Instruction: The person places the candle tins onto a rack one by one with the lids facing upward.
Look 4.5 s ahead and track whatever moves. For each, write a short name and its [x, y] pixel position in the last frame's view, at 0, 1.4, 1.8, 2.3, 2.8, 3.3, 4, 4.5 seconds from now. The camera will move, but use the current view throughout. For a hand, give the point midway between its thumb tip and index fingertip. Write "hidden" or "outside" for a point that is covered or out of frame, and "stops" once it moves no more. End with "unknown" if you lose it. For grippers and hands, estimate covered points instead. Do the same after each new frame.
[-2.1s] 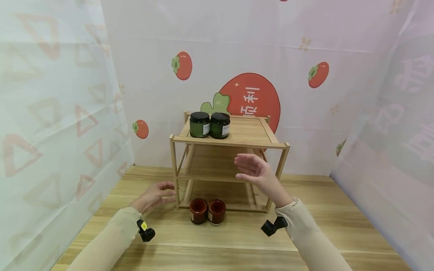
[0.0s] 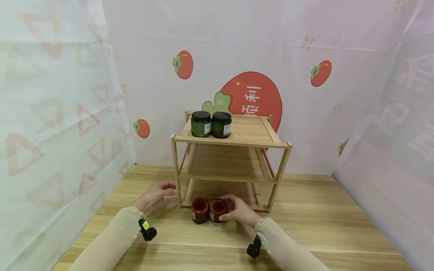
amber candle jar with silver lid: [218, 212] [219, 212] [224, 207] [234, 191] [236, 190] [237, 192] [238, 190] [239, 188]
right hand: [219, 210] [218, 213] [223, 207] [232, 190] [236, 188] [234, 190] [236, 188] [238, 185]

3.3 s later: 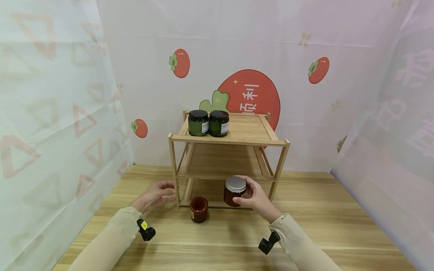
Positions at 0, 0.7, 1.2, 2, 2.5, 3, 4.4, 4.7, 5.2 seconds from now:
amber candle jar with silver lid: [235, 191] [236, 189] [237, 187] [242, 174] [251, 154] [252, 130] [245, 118] [242, 121] [240, 124]
right hand: [233, 189] [234, 187] [236, 184] [243, 172] [252, 152] [253, 125] [246, 115] [243, 117] [241, 119]

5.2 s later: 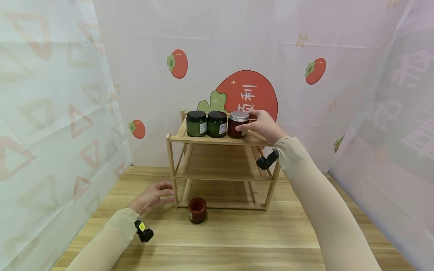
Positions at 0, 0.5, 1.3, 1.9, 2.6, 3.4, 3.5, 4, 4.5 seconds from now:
right hand: [239, 120] [238, 121] [239, 121] [248, 107] [248, 118] [240, 153] [240, 157] [234, 171] [220, 189]

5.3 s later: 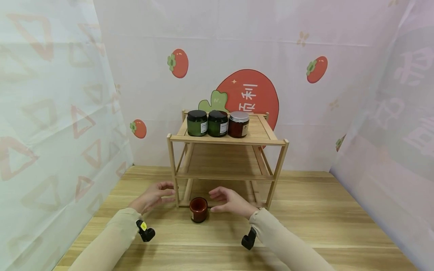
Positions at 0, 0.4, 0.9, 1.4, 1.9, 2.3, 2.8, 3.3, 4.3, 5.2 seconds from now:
amber candle jar with black lid: [199, 209] [199, 209] [198, 210] [198, 210] [198, 210] [199, 210] [199, 210] [199, 211] [222, 187] [232, 184]
right hand: [210, 203] [205, 203] [202, 205] [200, 206] [199, 209] [197, 211] [197, 212] [197, 213] [221, 183] [232, 181]

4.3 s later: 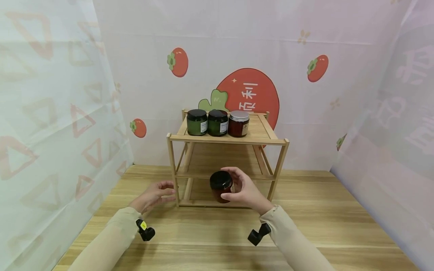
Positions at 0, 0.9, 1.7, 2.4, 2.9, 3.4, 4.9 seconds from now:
amber candle jar with black lid: [222, 187] [232, 184] [246, 162] [258, 131] [262, 118] [263, 118] [258, 125]
right hand: [221, 183] [231, 181] [247, 158] [260, 127] [265, 113] [265, 115] [261, 122]

